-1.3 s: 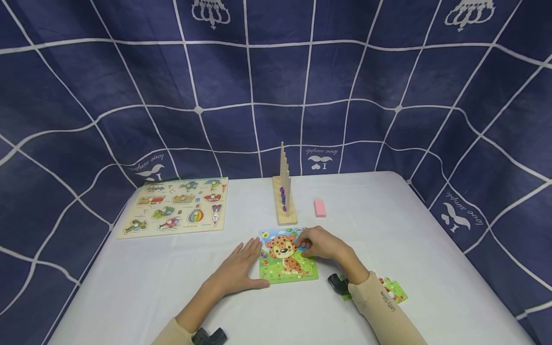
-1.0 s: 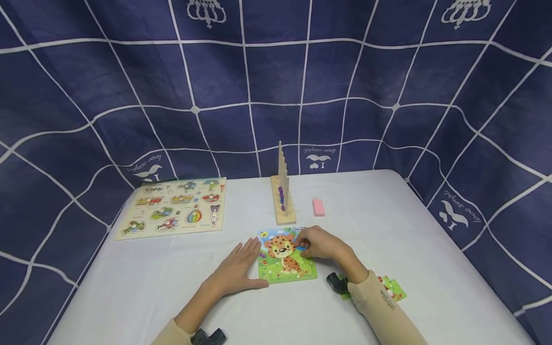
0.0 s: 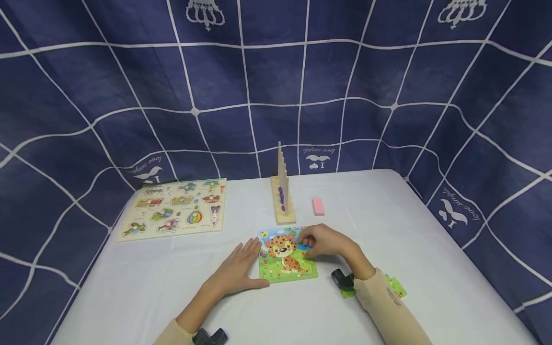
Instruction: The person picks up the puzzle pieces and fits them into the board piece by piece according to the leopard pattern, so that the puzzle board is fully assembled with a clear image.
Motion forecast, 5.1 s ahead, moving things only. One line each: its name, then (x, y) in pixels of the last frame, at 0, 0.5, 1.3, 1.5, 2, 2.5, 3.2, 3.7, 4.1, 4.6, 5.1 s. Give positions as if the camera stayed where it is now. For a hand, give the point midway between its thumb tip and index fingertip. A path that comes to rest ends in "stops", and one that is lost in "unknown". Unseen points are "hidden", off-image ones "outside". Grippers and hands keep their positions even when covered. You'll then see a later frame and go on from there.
green flowery puzzle piece: (347, 292) (347, 292) (347, 292) (347, 292) (346, 288) (346, 289) (346, 282) (337, 271) (319, 262) (303, 259) (293, 259)
right hand: (300, 256) (318, 261) (337, 283) (341, 288) (345, 293) (346, 295) (346, 288) (337, 277) (320, 267) (303, 262) (292, 262)

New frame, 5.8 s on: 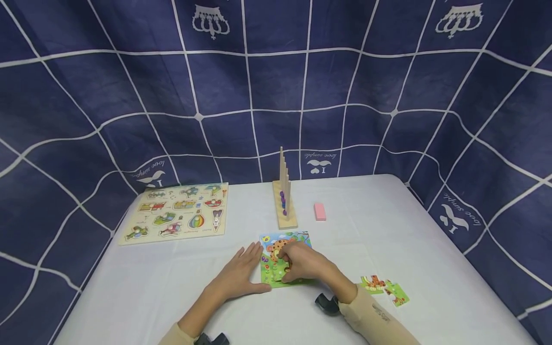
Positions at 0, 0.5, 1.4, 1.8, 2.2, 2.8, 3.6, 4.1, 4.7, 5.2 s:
right hand: (278, 275) (270, 278) (270, 276) (270, 277) (270, 279) (269, 274) (284, 275) (308, 280) (343, 280) (366, 289)

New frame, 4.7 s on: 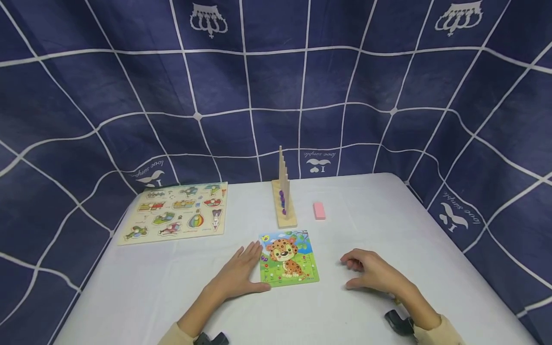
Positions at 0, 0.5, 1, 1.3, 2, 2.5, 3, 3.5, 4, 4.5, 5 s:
orange leopard body puzzle piece: (373, 282) (373, 282) (372, 282) (372, 281) (371, 279) (355, 272) (331, 268) (314, 267) (302, 267) (291, 268) (289, 269)
right hand: (342, 279) (365, 288) (376, 290) (378, 292) (376, 289) (361, 281) (336, 275) (317, 273) (305, 274) (294, 276) (291, 278)

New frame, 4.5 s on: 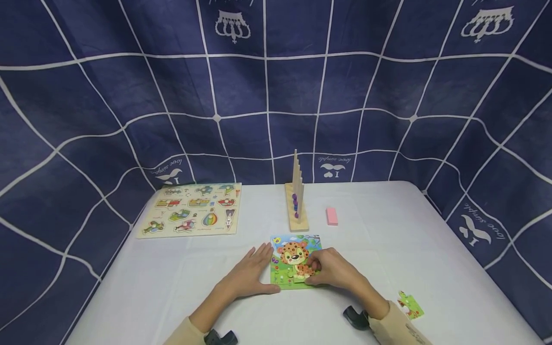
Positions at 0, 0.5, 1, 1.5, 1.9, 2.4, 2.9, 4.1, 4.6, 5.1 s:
right hand: (304, 280) (301, 282) (303, 281) (301, 279) (300, 280) (300, 280) (300, 280) (321, 286) (351, 290) (379, 296)

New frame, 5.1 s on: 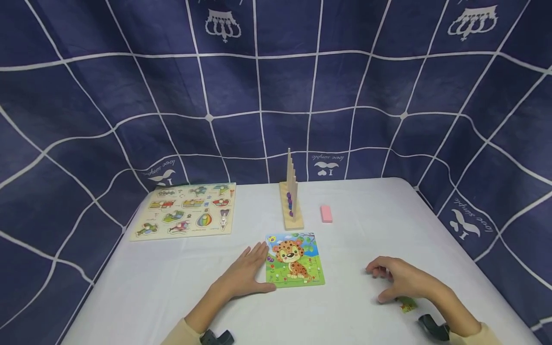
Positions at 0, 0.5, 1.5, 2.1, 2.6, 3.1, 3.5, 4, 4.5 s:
green puzzle piece with orange patch: (406, 303) (406, 303) (404, 299) (401, 297) (394, 290) (370, 280) (350, 274) (327, 270) (314, 270)
right hand: (372, 291) (392, 297) (406, 307) (402, 306) (393, 299) (368, 288) (347, 280) (325, 275) (309, 276)

